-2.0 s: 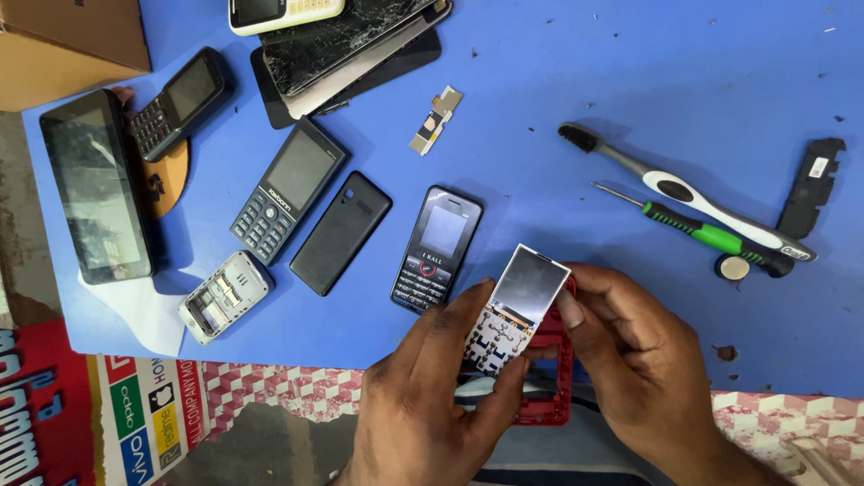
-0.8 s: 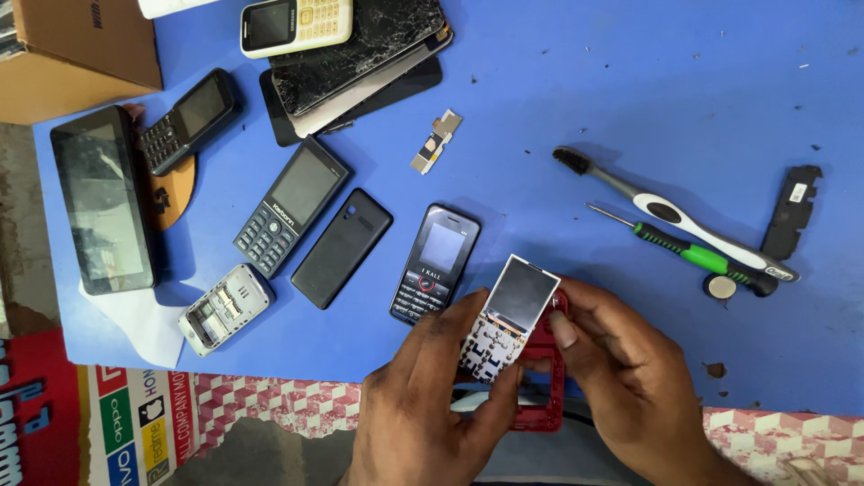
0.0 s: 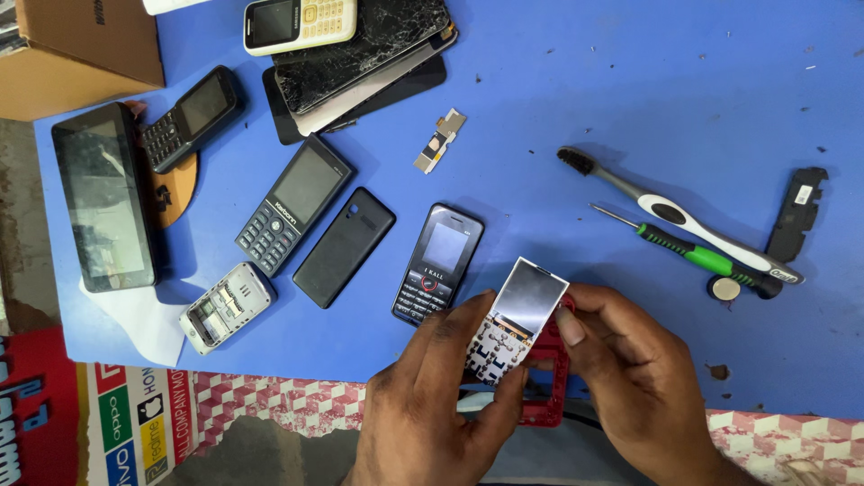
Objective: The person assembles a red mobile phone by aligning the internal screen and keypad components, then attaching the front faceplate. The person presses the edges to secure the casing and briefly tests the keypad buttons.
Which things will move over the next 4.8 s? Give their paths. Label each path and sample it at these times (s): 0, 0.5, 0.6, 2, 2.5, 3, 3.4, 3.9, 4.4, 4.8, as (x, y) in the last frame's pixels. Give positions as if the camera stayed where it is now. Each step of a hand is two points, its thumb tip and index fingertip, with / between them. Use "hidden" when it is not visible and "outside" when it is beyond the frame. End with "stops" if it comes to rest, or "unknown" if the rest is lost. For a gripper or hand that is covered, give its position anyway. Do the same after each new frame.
phone circuit board with screen and white keypad contacts: (513, 325) (514, 330) (514, 330) (513, 323) (533, 323) (543, 325) (545, 324) (555, 316) (566, 317) (567, 322)
red phone housing: (543, 358) (547, 366) (545, 365) (537, 339) (538, 321) (548, 316) (551, 317) (560, 312) (572, 309) (573, 315)
left hand: (518, 367)/(484, 293) (518, 375)/(485, 300) (517, 375)/(484, 300) (514, 364)/(476, 290) (525, 359)/(495, 284) (536, 361)/(503, 291) (546, 359)/(507, 292) (543, 372)/(504, 305) (536, 355)/(516, 303) (544, 359)/(530, 317)
right hand: (572, 328)/(544, 306) (570, 328)/(546, 308) (570, 326)/(545, 305) (571, 329)/(558, 260) (577, 323)/(568, 250) (597, 324)/(588, 246) (602, 322)/(594, 245) (614, 312)/(604, 235) (626, 311)/(619, 230) (600, 310)/(606, 234)

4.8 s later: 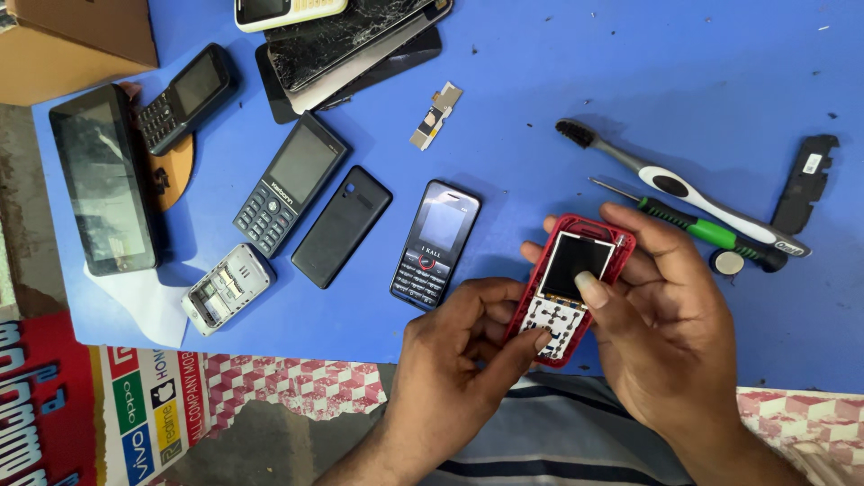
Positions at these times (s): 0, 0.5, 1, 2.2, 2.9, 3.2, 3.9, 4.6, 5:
phone circuit board with screen and white keypad contacts: (563, 298) (563, 305) (563, 307) (552, 333) hidden hidden (531, 314) (540, 315) (539, 318)
red phone housing: (568, 292) (567, 300) (566, 302) (553, 325) (556, 344) (557, 347) (527, 307) (538, 310) (537, 313)
left hand: (540, 336)/(525, 295) (541, 336)/(522, 309) (535, 349)/(520, 311) (540, 373)/(523, 309) (531, 367)/(537, 329) (534, 366)/(536, 325) (499, 283)/(511, 269) (492, 291)/(507, 270) (494, 294)/(514, 269)
right hand: (596, 286)/(602, 212) (593, 289)/(600, 226) (574, 298)/(604, 226) (571, 328)/(611, 243) (589, 352)/(610, 309) (592, 360)/(608, 316) (558, 355)/(602, 260) (561, 338)/(578, 269) (550, 347)/(568, 274)

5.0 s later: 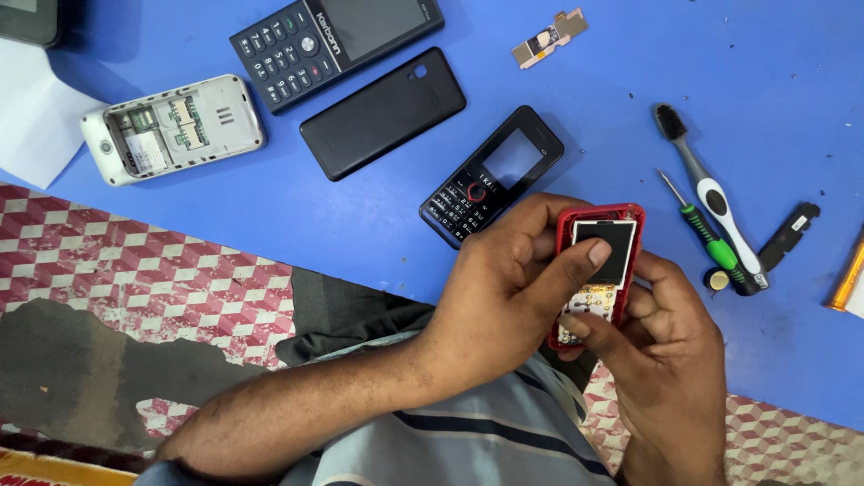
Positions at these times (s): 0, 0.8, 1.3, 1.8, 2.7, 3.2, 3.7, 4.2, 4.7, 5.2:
left hand: (599, 247)/(602, 229) (592, 251)/(598, 235) (580, 258)/(608, 228) (576, 284)/(619, 214) (575, 312)/(607, 212) (556, 330)/(597, 210) (576, 345)/(598, 198) (555, 335)/(588, 213) (547, 324)/(588, 196) (572, 317)/(600, 185)
right hand: (574, 315)/(603, 251) (584, 300)/(600, 264) (579, 307)/(594, 267) (600, 296)/(594, 268) (584, 322)/(603, 273) (586, 314)/(598, 276) (586, 311)/(592, 274) (583, 309)/(592, 271) (588, 306)/(596, 266) (615, 308)/(598, 265)

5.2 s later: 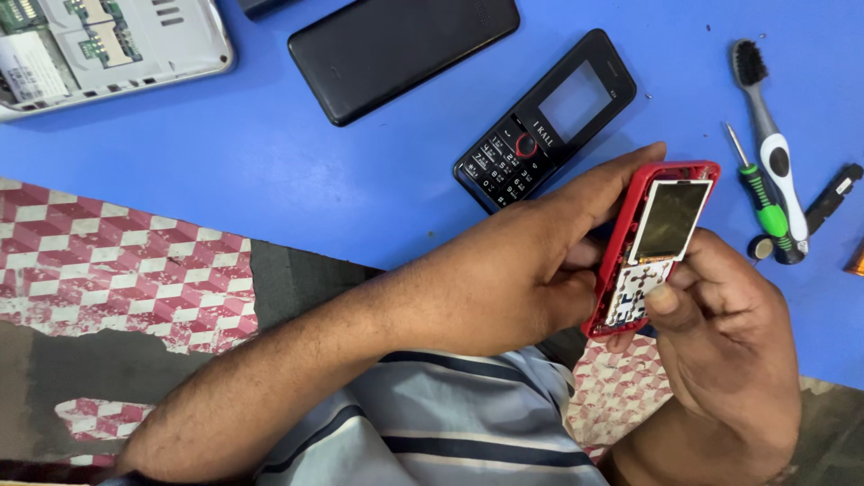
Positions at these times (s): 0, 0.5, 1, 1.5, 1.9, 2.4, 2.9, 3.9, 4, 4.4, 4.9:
phone circuit board with screen and white keypad contacts: (655, 258) (652, 264) (657, 265) (654, 270) (651, 261) (635, 258) (631, 251) (661, 240) stops
red phone housing: (648, 251) (648, 255) (657, 253) (655, 258) (651, 252) (636, 249) (629, 245) (654, 237) stops
left hand: (618, 300)/(666, 137) (608, 302)/(666, 142) (625, 312)/(687, 165) (633, 301)/(690, 172) (638, 294)/(691, 161) (633, 288)/(691, 171) (638, 281)/(696, 180) (639, 267)/(693, 178) (642, 264)/(695, 171) (635, 268)/(686, 182) (628, 273)/(699, 182)
right hand: (655, 286)/(629, 236) (630, 289)/(630, 234) (649, 280)/(632, 234) (637, 285)/(636, 240) (655, 280)/(629, 253) (630, 289)/(621, 258) (638, 289)/(620, 247) (629, 317)/(665, 295) (620, 329)/(653, 305) (624, 316)/(648, 307) (614, 313)/(640, 293)

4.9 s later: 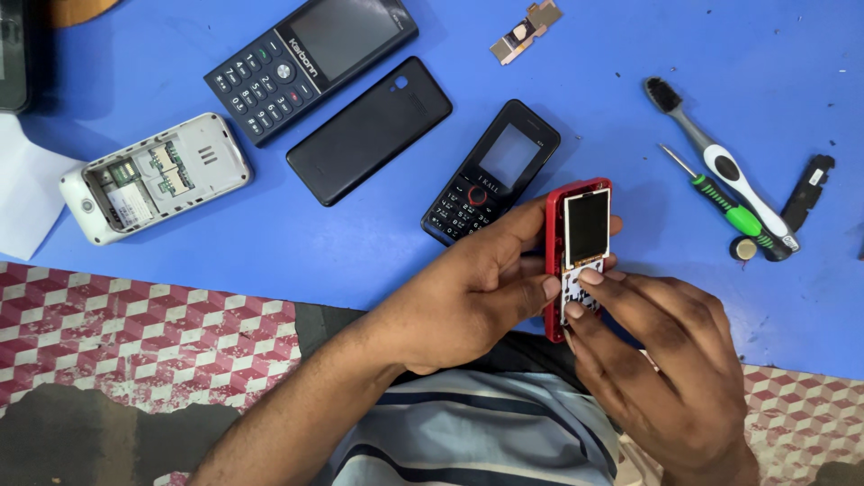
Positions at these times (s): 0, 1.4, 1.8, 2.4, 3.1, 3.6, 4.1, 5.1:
phone circuit board with screen and white keypad contacts: (586, 261) (580, 266) (579, 281) (575, 273) (582, 278) (588, 284) stops
red phone housing: (578, 259) (581, 261) (575, 274) (573, 265) (580, 269) (586, 275) stops
left hand: (562, 289)/(604, 207) (581, 285)/(603, 195) (586, 302)/(613, 203) (580, 292)/(599, 205) (590, 293)/(612, 208) (599, 298)/(619, 222) (601, 305)/(632, 224) (605, 300)/(624, 224)
right hand: (571, 325)/(578, 304) (569, 337)/(579, 312) (614, 316)/(644, 264) (594, 327)/(638, 257) (602, 322)/(634, 264) (613, 311)/(633, 275) (611, 297)/(627, 277) (612, 300)/(614, 275)

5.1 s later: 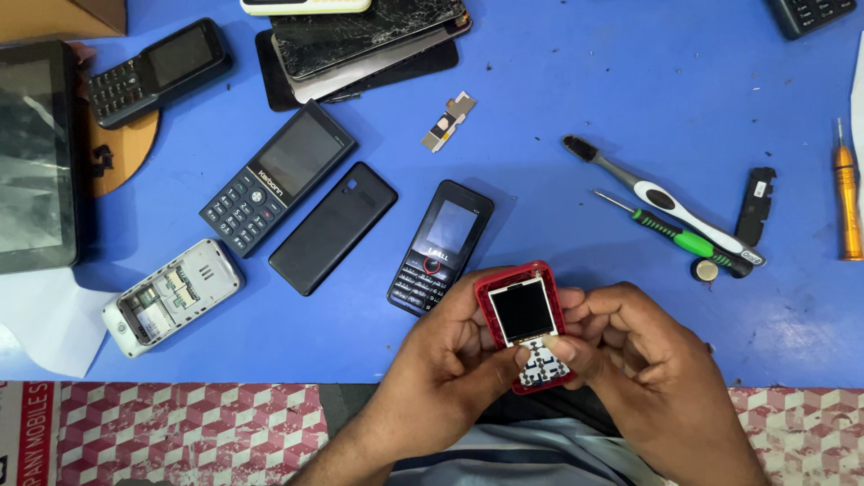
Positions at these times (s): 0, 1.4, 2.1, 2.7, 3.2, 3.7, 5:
red phone housing: (527, 329) (537, 320) (538, 323) (541, 320) (535, 316) (531, 338) (543, 338)
left hand: (531, 352)/(539, 281) (516, 354)/(525, 244) (513, 352)/(523, 245) (517, 351)/(522, 251) (512, 353)/(528, 251) (515, 366)/(526, 261) (534, 346)/(552, 285)
right hand: (563, 346)/(566, 321) (562, 342)/(576, 307) (552, 368)/(566, 313) (552, 363)/(569, 309) (560, 359)/(567, 306) (564, 338)/(593, 261) (561, 327)/(569, 287)

